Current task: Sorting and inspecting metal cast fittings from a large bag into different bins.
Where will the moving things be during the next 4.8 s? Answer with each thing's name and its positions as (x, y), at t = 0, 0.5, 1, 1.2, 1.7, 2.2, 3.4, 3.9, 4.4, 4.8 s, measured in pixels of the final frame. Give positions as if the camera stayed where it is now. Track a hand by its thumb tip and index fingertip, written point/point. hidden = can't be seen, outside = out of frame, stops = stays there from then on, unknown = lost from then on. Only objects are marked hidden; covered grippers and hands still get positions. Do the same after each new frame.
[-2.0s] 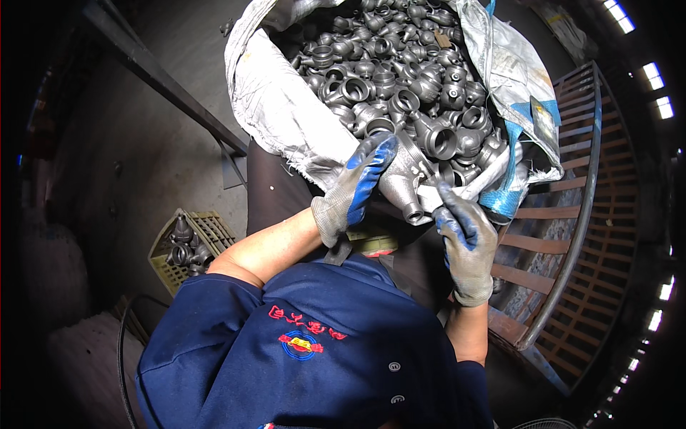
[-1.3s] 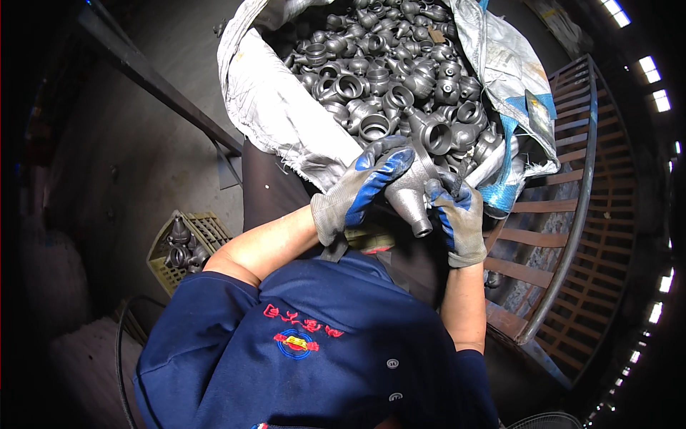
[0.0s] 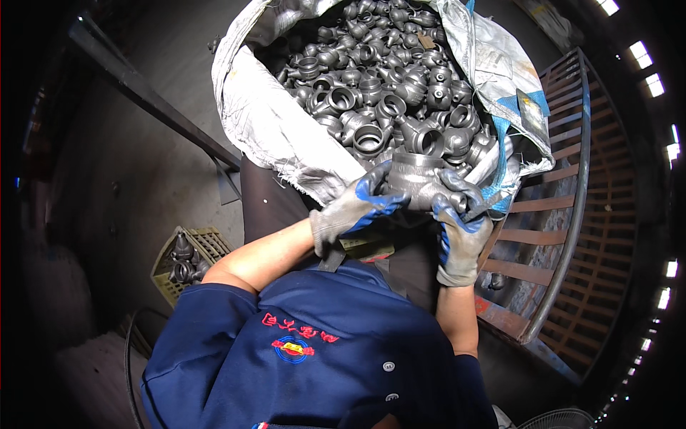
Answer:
gray cast metal fitting: (416, 182) (418, 218) (417, 218) (412, 209) (426, 203) (401, 178) (400, 178) (403, 179) (409, 184) (412, 205)
thin metal tool with white tip: (485, 206) (490, 223) (479, 222) (484, 229) (504, 232) (512, 215) (433, 198) (465, 208) (463, 213) (463, 215)
left hand: (402, 201)/(399, 172) (399, 236)/(436, 199) (393, 229)/(400, 213) (388, 193)/(389, 181) (396, 191)/(405, 167) (374, 142)/(416, 150) (376, 147)/(396, 141) (376, 144)/(388, 133) (386, 167)/(391, 140) (391, 206)/(384, 199)
right hand: (433, 203)/(451, 180) (427, 228)/(445, 199) (421, 224)/(444, 197) (419, 227)/(443, 199) (441, 221)/(467, 194) (448, 205)/(472, 172) (407, 218)/(427, 186) (432, 217)/(445, 193) (429, 209)/(442, 192) (432, 217)/(443, 198)

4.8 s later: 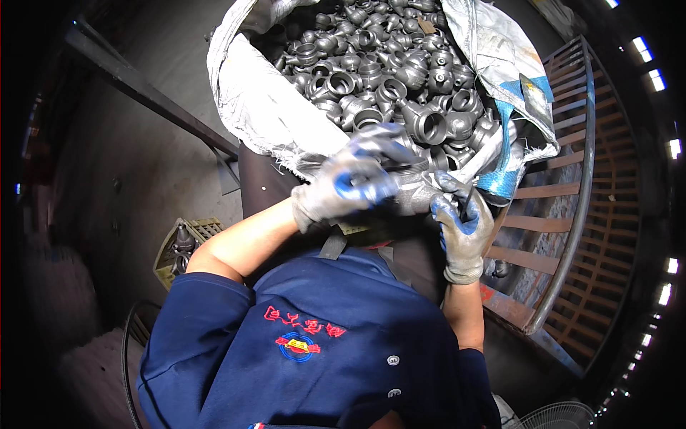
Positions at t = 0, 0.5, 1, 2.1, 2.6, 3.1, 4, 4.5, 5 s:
gray cast metal fitting: (414, 189) (418, 183) (419, 184) (425, 181) (423, 193) (416, 204) (423, 186) (413, 186) (399, 162)
thin metal tool with white tip: (467, 199) (483, 179) (491, 175) (498, 180) (496, 186) (497, 189) (499, 195) (458, 182) (467, 179)
left hand: (392, 190)/(385, 183) (412, 199)/(423, 145) (414, 194)/(423, 151) (416, 192)/(425, 144) (403, 182)/(430, 150) (404, 181)/(443, 143) (404, 170)/(422, 161) (401, 163)/(411, 144) (385, 142)/(397, 130)
right hand: (435, 202)/(447, 182) (446, 189)/(461, 156) (454, 185)/(460, 168) (472, 184)/(468, 172) (469, 189)/(461, 181) (459, 188)/(449, 177) (458, 197)/(458, 187) (429, 190)/(437, 179) (438, 186)/(442, 175)

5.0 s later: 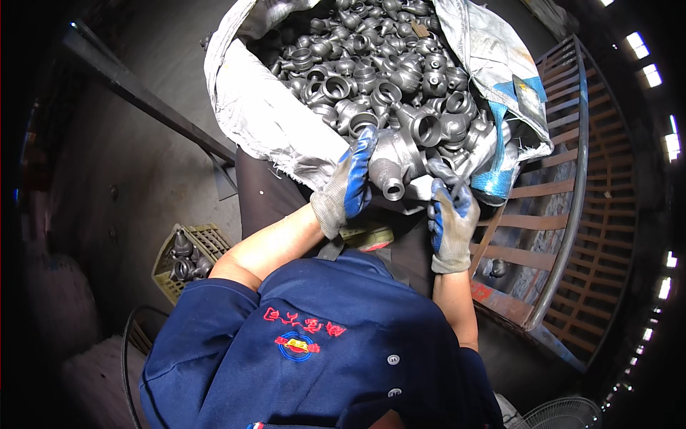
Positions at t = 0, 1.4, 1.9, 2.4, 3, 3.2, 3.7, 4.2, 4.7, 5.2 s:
gray cast metal fitting: (394, 164) (405, 181) (407, 192) (410, 161) (394, 167) (394, 169) (427, 157) (595, 262) hidden hidden
gray cast metal fitting: (420, 125) (420, 125) (420, 125) (420, 125) (420, 125) (420, 125) (420, 125) (420, 125) (420, 127) (412, 100)
thin metal tool with white tip: (462, 179) (456, 190) (466, 184) (482, 169) (469, 169) (471, 155) (477, 95) (629, 263) (619, 247) (490, 159)
left hand: (381, 145)/(393, 133) (402, 194)/(428, 134) (398, 212)/(421, 188) (366, 149)/(384, 143) (354, 139)/(367, 155) (353, 139)/(368, 161) (378, 146)/(406, 162) (344, 89)/(355, 85) (408, 110)/(408, 112) (370, 87)/(383, 91)
right hand: (433, 187)/(438, 176) (425, 190)/(435, 175) (432, 188)/(439, 175) (460, 168)/(457, 164) (449, 164)/(445, 160) (446, 159)/(443, 155) (467, 146)/(477, 129) (611, 268)/(614, 265) (606, 243)/(606, 234) (467, 168)/(468, 152)

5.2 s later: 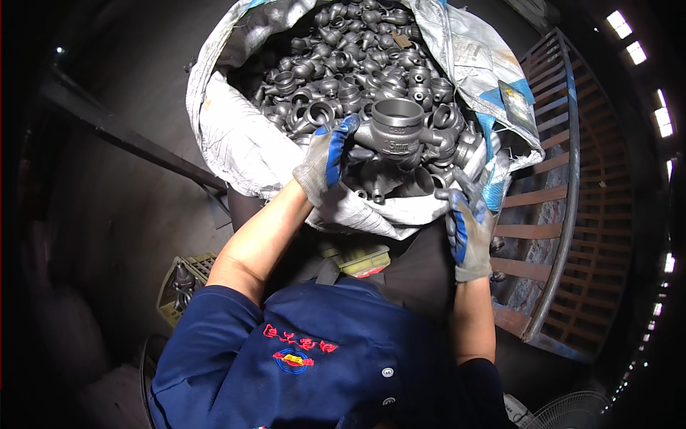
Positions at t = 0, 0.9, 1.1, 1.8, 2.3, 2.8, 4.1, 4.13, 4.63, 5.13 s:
gray cast metal fitting: (396, 131) (383, 198) (384, 198) (383, 217) (387, 222) (387, 221) (370, 199) (370, 200) (398, 218) (408, 254)
thin metal tool with white tip: (479, 180) hidden hidden (447, 197) (445, 199) (447, 198) (448, 227) (448, 227) (466, 175) (456, 190)
left hand: (353, 116)/(366, 118) (352, 174)/(361, 183) (354, 173)/(362, 190) (357, 177)/(367, 167) (401, 241)/(406, 210) (407, 243)/(391, 166) (351, 166)/(388, 163) (350, 166)/(388, 163) (371, 195)/(393, 190) (373, 249)/(386, 232)
right hand: (456, 193)/(457, 173) (442, 190)/(432, 183) (443, 194)/(432, 186) (422, 211)/(432, 190) (420, 209)/(427, 196) (422, 206)/(431, 187) (404, 238)/(411, 210) (405, 237)/(413, 210) (431, 196)/(429, 172) (393, 234)/(388, 198)

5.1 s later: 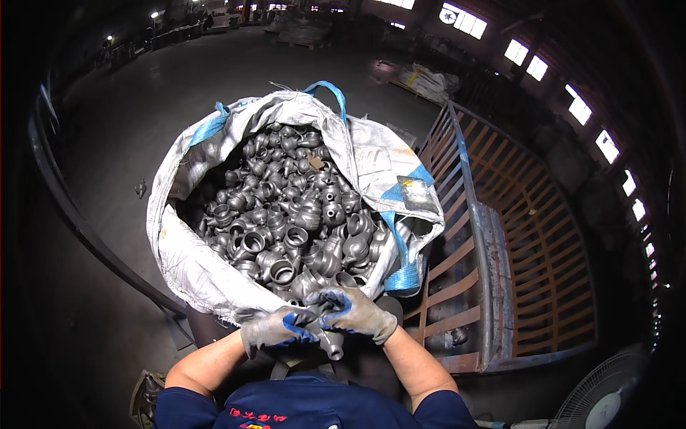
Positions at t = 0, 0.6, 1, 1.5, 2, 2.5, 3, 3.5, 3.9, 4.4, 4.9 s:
gray cast metal fitting: (325, 327) (314, 282) (303, 284) (303, 284) (304, 286) (305, 287) (306, 287) (308, 291) (309, 293) (308, 300) (321, 305)
thin metal tool with white tip: (358, 276) (353, 292) (326, 306) (325, 304) (329, 305) (327, 305) (329, 306) (330, 307) (332, 308) (362, 306) (360, 308)
left hand: (312, 339)/(320, 324) (298, 307)/(314, 291) (299, 331)/(314, 310) (303, 333)/(319, 308) (305, 314)/(312, 303) (308, 314)/(312, 305) (309, 317)/(311, 305) (313, 314)/(316, 302) (310, 316)/(319, 312) (311, 313)/(317, 303) (318, 320)/(318, 309)
right hand: (321, 322)/(310, 296) (364, 318)/(362, 294) (343, 328)/(340, 306) (349, 323)/(340, 305) (352, 323)/(343, 306) (356, 323)/(344, 309) (359, 321)/(345, 306) (360, 320)/(343, 305) (359, 318)/(347, 304) (355, 326)/(353, 305) (333, 320)/(339, 293)

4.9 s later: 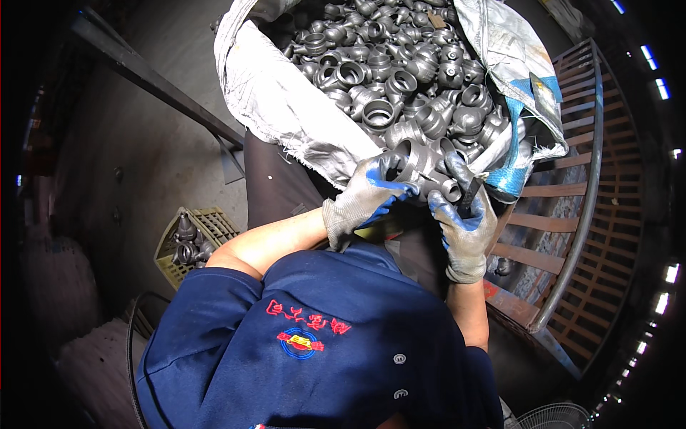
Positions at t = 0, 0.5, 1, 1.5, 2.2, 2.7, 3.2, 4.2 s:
gray cast metal fitting: (421, 172) (423, 174) (437, 177) (431, 175) (429, 175) (438, 179) (426, 194) (402, 158)
thin metal tool with white tip: (471, 195) (476, 195) (490, 203) (461, 209) (481, 203) (513, 203) (522, 193) (439, 176)
left hand: (409, 189)/(412, 175) (409, 192)/(414, 163) (417, 210)/(420, 188) (419, 172)/(424, 139) (416, 183)/(428, 144) (400, 175)/(397, 172) (414, 193)/(431, 186) (388, 165)/(389, 129)
right hand: (432, 197)/(452, 166) (437, 198)/(454, 171) (449, 200)/(466, 176) (426, 200)/(445, 177) (437, 201)/(454, 177) (459, 197)/(475, 175) (464, 197)/(473, 164) (452, 210)/(456, 183)

